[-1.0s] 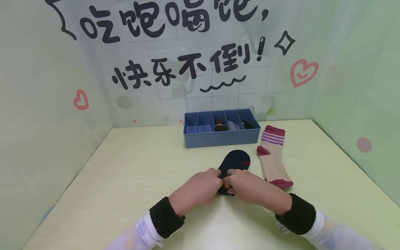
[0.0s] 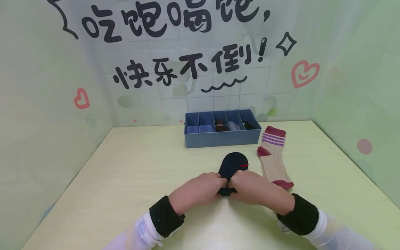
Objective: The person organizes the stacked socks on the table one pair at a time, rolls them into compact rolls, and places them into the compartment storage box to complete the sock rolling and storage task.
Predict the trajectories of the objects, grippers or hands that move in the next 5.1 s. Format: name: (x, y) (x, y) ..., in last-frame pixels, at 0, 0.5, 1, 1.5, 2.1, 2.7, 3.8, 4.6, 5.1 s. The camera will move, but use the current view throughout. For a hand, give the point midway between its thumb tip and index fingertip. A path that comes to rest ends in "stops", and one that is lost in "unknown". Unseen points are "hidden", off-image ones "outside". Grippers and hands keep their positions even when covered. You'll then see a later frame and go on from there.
pair of dark navy socks: (230, 172) (229, 172) (229, 172) (228, 171) (224, 173) (225, 174) (223, 170) (223, 172) (222, 173)
right hand: (228, 193) (228, 189) (227, 187) (230, 188) (231, 188) (231, 189) (225, 186) (225, 185) (225, 188)

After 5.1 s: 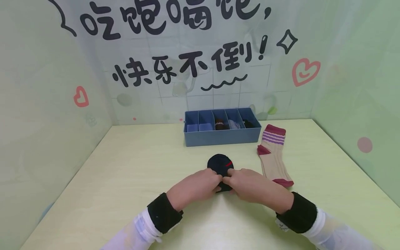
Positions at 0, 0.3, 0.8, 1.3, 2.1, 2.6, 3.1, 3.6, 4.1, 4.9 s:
pair of dark navy socks: (222, 172) (222, 172) (223, 173) (223, 173) (222, 173) (221, 173) (222, 181) (223, 181) (224, 180) (222, 183)

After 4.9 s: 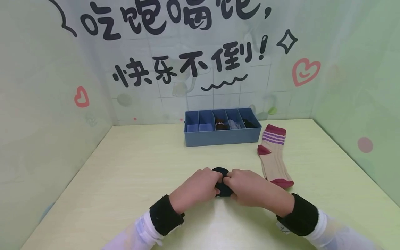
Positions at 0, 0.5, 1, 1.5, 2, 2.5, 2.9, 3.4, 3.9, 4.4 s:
pair of dark navy socks: (223, 183) (224, 183) (225, 182) (224, 182) (223, 184) (225, 183) (225, 182) (222, 189) (226, 191) (225, 191)

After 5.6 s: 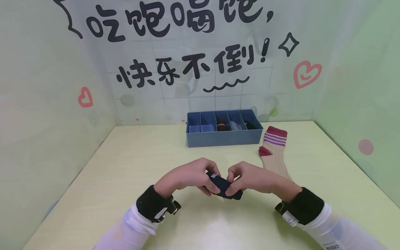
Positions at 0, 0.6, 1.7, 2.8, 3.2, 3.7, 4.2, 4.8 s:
pair of dark navy socks: (224, 186) (215, 124) (207, 128) stops
pair of beige socks with maroon tips and purple stripes: (274, 158) (274, 158) (274, 158) (275, 157) (271, 158) (256, 165) (235, 169) (228, 164)
left hand: (216, 184) (210, 154) (215, 166) (216, 168) (217, 171) (235, 198) (222, 198) (213, 185)
right hand: (225, 186) (215, 126) (200, 131) (268, 170) (262, 176) (232, 183) (229, 175) (261, 179)

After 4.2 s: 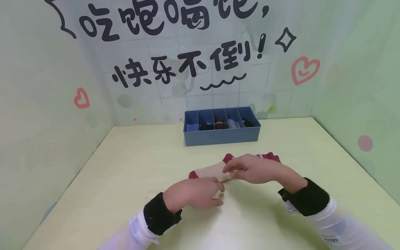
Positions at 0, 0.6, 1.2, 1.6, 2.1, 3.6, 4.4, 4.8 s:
pair of beige socks with maroon tips and purple stripes: (231, 168) (225, 162) (230, 179) (231, 179) stops
left hand: (218, 197) (210, 184) (217, 185) (219, 191) (223, 194) (234, 219) (233, 224) (235, 226)
right hand: (225, 174) (258, 177) (231, 216) (232, 212) (235, 215) (213, 144) (214, 135) (213, 143)

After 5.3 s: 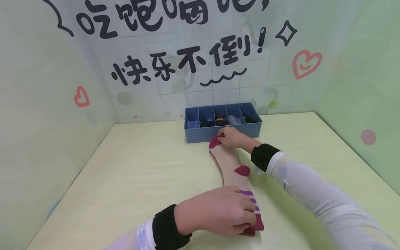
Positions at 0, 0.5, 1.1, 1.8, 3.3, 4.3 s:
pair of beige socks with maroon tips and purple stripes: (235, 180) (234, 181) (234, 181) (232, 173) stops
left hand: (244, 224) (240, 229) (236, 229) (231, 215) (225, 210) (225, 206)
right hand: (215, 139) (215, 142) (216, 141) (245, 202) (242, 210) (240, 208)

